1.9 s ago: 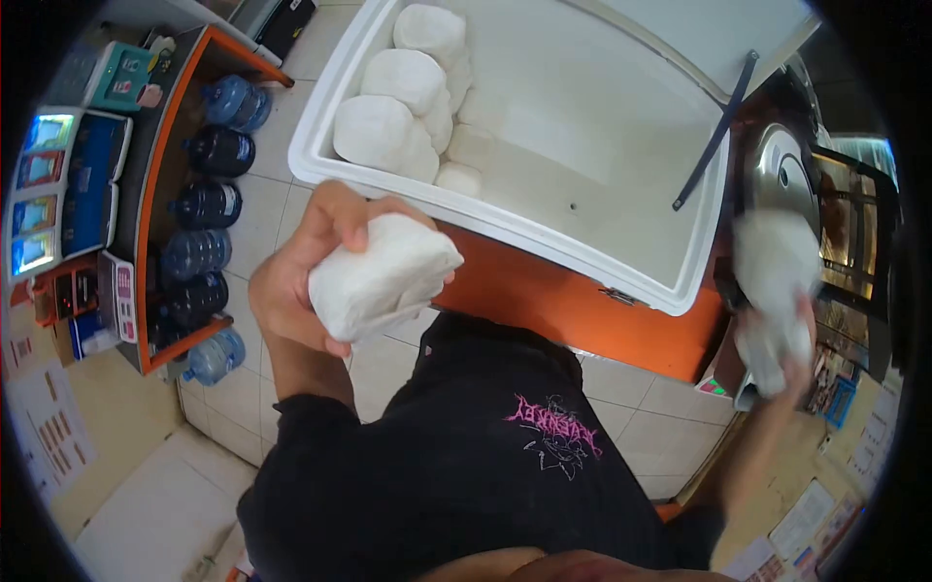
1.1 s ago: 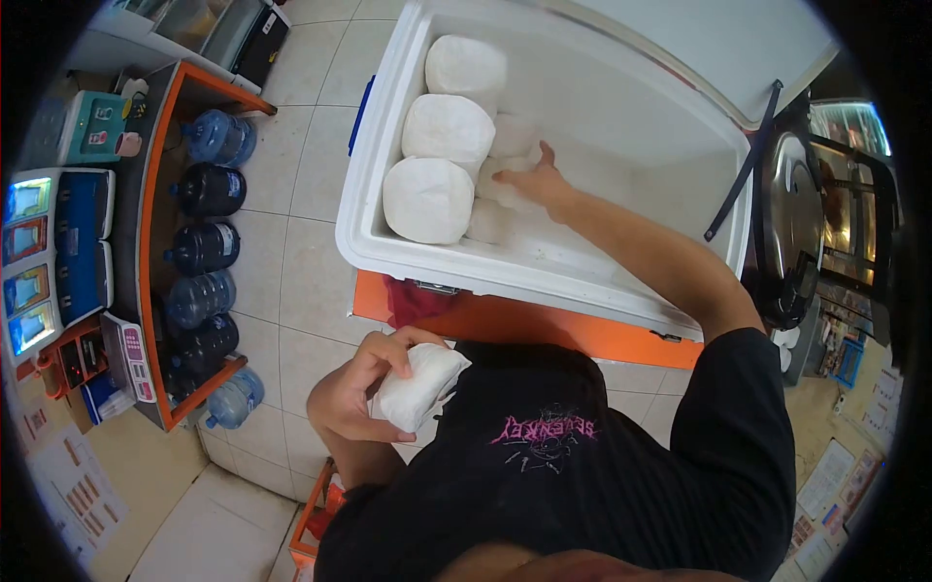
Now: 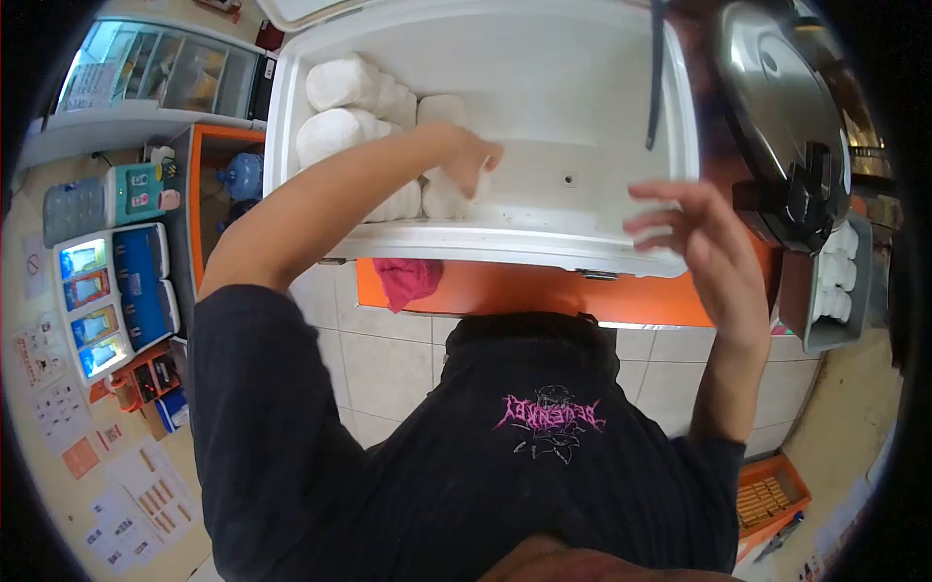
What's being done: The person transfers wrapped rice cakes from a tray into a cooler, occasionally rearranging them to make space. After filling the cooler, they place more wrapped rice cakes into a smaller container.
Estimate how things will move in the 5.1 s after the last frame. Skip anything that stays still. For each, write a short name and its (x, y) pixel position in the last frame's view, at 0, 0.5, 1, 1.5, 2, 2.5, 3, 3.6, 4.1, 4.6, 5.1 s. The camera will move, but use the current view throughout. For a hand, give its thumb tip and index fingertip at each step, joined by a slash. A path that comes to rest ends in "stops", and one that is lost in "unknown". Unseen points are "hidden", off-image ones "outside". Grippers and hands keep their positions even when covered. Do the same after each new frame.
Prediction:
white wrapped rice cake: (466, 178) (445, 154) hidden hidden hidden hidden (441, 149) (441, 149) hidden hidden hidden
white wrapped rice cake: hidden hidden hidden (840, 243) (833, 240) (843, 333) (522, 313) (430, 207) (431, 201) (431, 196) (431, 190)
white wrapped rice cake: hidden hidden hidden (825, 268) (861, 320) (829, 331) (836, 347) (627, 160) (467, 133) (433, 146) (435, 146)
white wrapped rice cake: hidden hidden hidden (819, 307) (819, 307) (819, 304) (831, 308) (533, 91) (437, 106) stops
left hand: (468, 195)/(486, 169) (450, 195)/(448, 181) (435, 161)/(440, 157) (841, 331)/(848, 323) (830, 255)/(839, 241) (850, 350)/(853, 312) (569, 368)/(567, 249) (424, 209)/(449, 199) (417, 210)/(428, 203) (400, 225)/(419, 205) (385, 261)/(407, 221)
right hand: (693, 236)/(653, 185) (740, 337)/(719, 289) (809, 384)/(810, 370) (832, 290)/(843, 258) (868, 334)/(867, 308) (839, 324)/(828, 299) (848, 336)/(838, 305) (594, 149)/(550, 100) (426, 112)/(450, 97) (413, 140)/(449, 132) (418, 122)/(453, 99)

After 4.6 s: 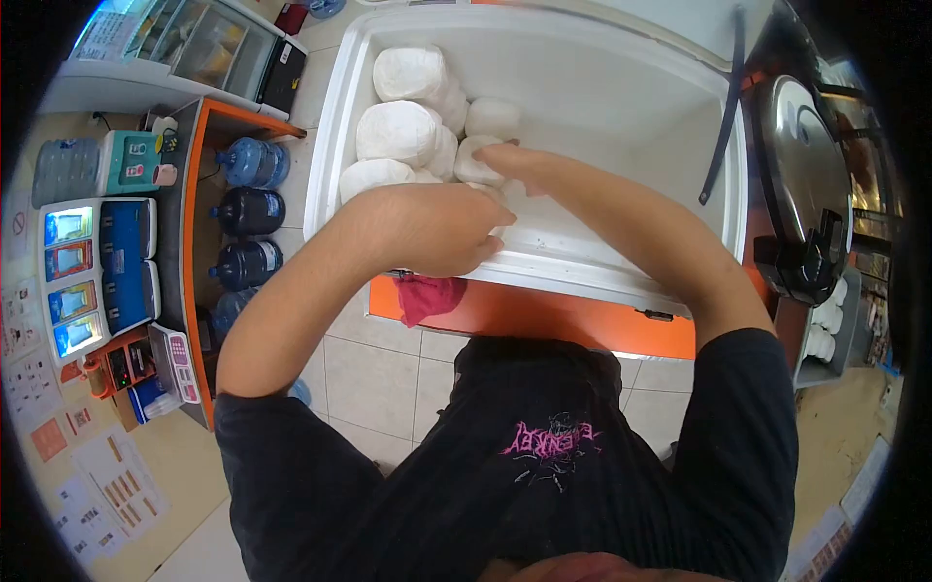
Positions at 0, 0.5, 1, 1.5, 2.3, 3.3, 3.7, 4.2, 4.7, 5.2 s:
white wrapped rice cake: hidden hidden hidden hidden (822, 294) (858, 340) (849, 376) (825, 394) stops
white wrapped rice cake: hidden hidden hidden hidden (811, 312) (845, 367) (835, 353) (840, 358) (830, 358) (844, 360)
left hand: (486, 245)/(499, 226) (481, 285)/(502, 243) (574, 340)/(600, 283) (737, 441)/(747, 412) (814, 281)/(821, 281) (845, 343)/(854, 325) (840, 378)/(842, 355) (816, 396)/(816, 381) stops
right hand: (473, 152)/(503, 150) (477, 133)/(509, 116) (495, 131)/(510, 122) (868, 365)/(858, 349) (811, 340)/(824, 314) (844, 366)/(845, 345) (833, 355)/(829, 345) (836, 365)/(831, 353) (840, 370)/(834, 354) (852, 373)/(851, 366)

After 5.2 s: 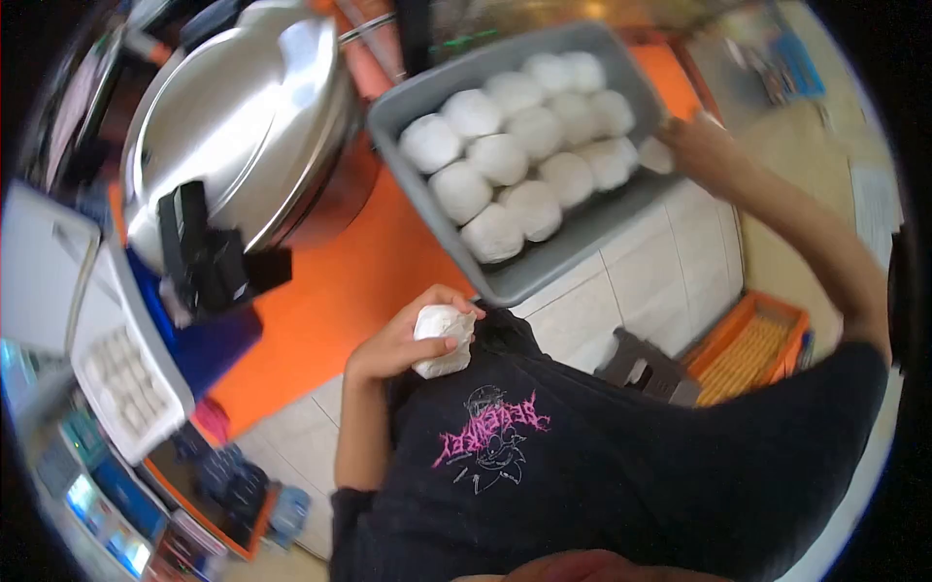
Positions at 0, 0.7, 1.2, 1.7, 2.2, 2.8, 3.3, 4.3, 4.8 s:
white wrapped rice cake: (443, 340) (256, 462) (188, 481) (180, 476) (101, 461) (127, 330) hidden hidden hidden
white wrapped rice cake: (657, 154) (117, 450) (144, 399) (137, 387) (140, 377) (143, 365) stops
white wrapped rice cake: hidden (95, 402) (153, 399) (158, 389) stops
white wrapped rice cake: hidden hidden hidden hidden hidden hidden hidden (571, 75) (593, 73)
white wrapped rice cake: hidden hidden hidden hidden hidden hidden hidden (607, 75) (634, 114)
left hand: (457, 345)/(466, 306) (257, 469)/(258, 442) (192, 487)/(185, 469) (184, 483)/(179, 466) (94, 469)/(89, 445) (138, 346)/(137, 322) (125, 357)/(126, 338) (565, 129)/(579, 109) (587, 90)/(600, 64)
right hand: (687, 162)/(677, 153) (117, 468)/(104, 395) (142, 405)/(148, 402) (138, 397)/(142, 387) (154, 365)/(143, 340) (132, 430)/(124, 406) (277, 452)/(268, 417) (627, 145)/(622, 115) (626, 131)/(623, 94)

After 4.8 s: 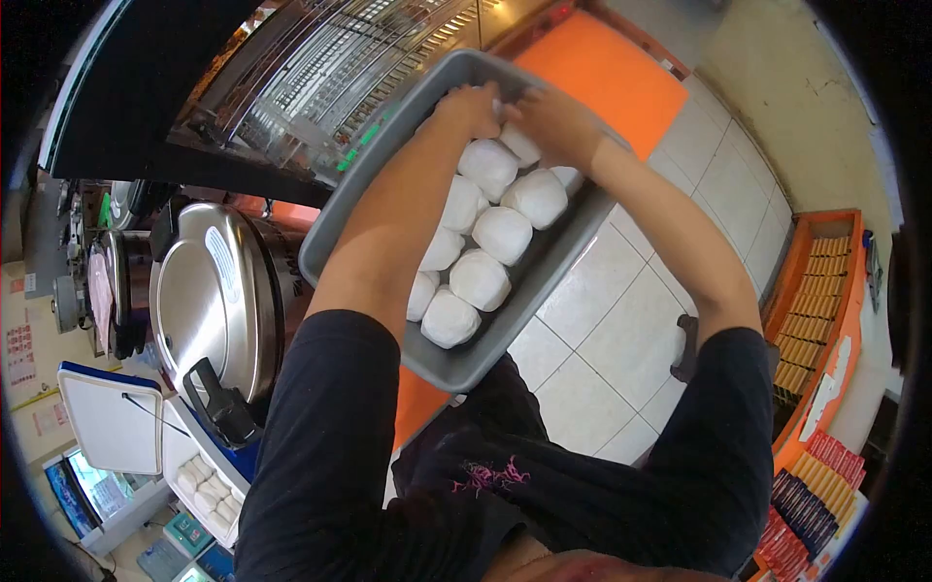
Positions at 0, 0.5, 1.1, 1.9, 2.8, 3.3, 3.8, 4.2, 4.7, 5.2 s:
white wrapped rice cake: (485, 106) (440, 120) (334, 450) (325, 470) (282, 547) (258, 581) (249, 569) (247, 568) (207, 522) (235, 504)
white wrapped rice cake: (520, 140) (580, 150) (554, 186) (570, 206) (294, 500) (192, 514) (212, 485) (219, 481) stops
white wrapped rice cake: hidden (534, 181) (529, 198) (524, 214) (237, 443) (188, 501) (200, 470) (203, 457) stops
left hand: (490, 126)/(491, 89) (451, 134)/(440, 90) (313, 462)/(329, 414) (311, 469)/(328, 433) (280, 554)/(280, 518) outside/(256, 566) (254, 580)/(249, 557) (252, 579)/(247, 557) (219, 528)/(203, 515) (233, 508)/(235, 499)
right hand: (543, 149)/(515, 115) (635, 122)/(586, 100) (541, 185)/(529, 183) (590, 213)/(556, 202) (311, 506)/(269, 406) (197, 508)/(193, 495) (202, 483)/(200, 455) (215, 481)/(208, 447) (211, 475)/(200, 453) (219, 504)/(219, 487)

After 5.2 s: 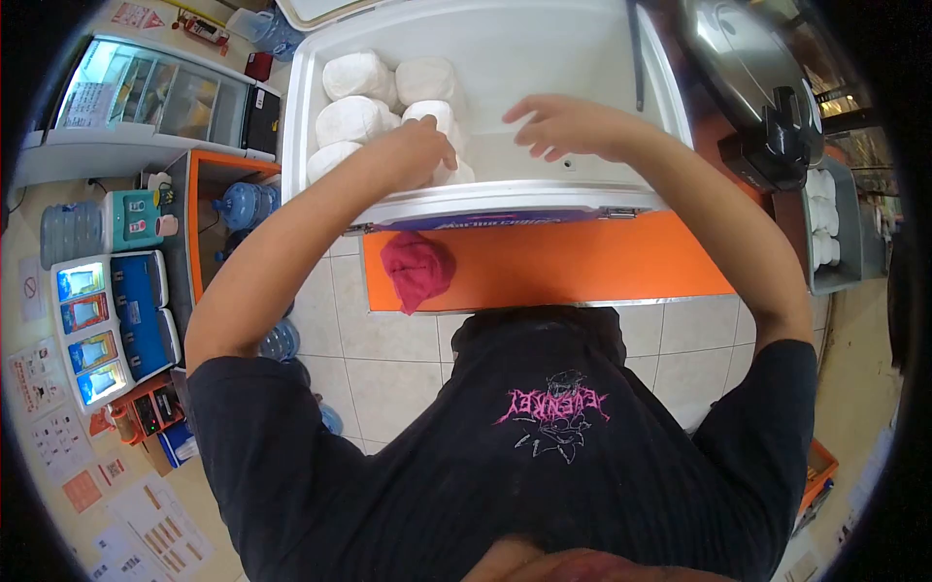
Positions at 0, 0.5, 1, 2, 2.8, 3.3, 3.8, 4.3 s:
white wrapped rice cake: hidden hidden hidden (847, 204) (848, 238) (805, 276) (781, 287) (525, 351)
white wrapped rice cake: hidden hidden hidden (840, 216) (852, 256) (850, 265) (876, 284) (686, 149)
white wrapped rice cake: hidden hidden hidden (815, 248) (815, 248) (815, 250) (863, 242) (573, 80)
left hand: (425, 174)/(447, 166) (438, 174)/(423, 180) (466, 175)/(478, 147) (840, 203)/(848, 192) (852, 251)/(845, 221) (813, 284)/(795, 251) (790, 298)/(781, 262) (538, 389)/(548, 324)
right hand: (515, 131)/(507, 119) (463, 163)/(448, 159) (817, 273)/(798, 257) (839, 231)/(842, 213) (850, 254)/(837, 245) (847, 263)/(833, 253) (880, 285)/(868, 248) (705, 127)/(599, 76)

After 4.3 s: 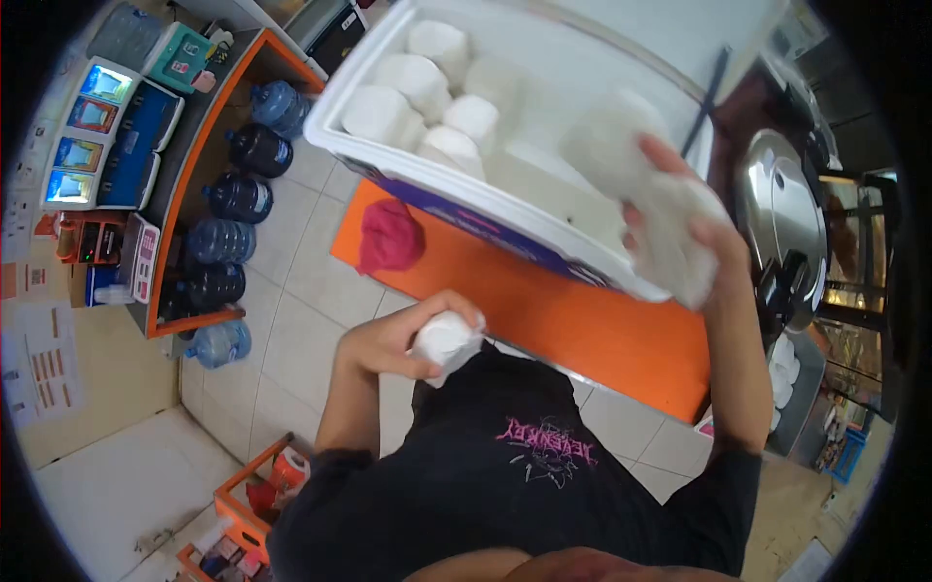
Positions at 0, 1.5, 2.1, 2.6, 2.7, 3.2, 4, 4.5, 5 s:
white wrapped rice cake: (447, 345) hidden (530, 355) (539, 199) (544, 134) (451, 150) (417, 139) (461, 148) (533, 167)
white wrapped rice cake: (677, 237) (470, 107) (480, 108) stops
white wrapped rice cake: (615, 143) (491, 69) stops
pair of white wrapped rice cakes: hidden hidden hidden hidden hidden hidden hidden (783, 370) (794, 393)
right hand: (703, 223)/(636, 145) (442, 129)/(512, 101) (820, 404)/(810, 397) (767, 392)/(782, 371) (767, 385)/(783, 362) (770, 381)/(796, 356) (778, 376)/(793, 346) (769, 385)/(788, 343) (820, 351)/(802, 333)

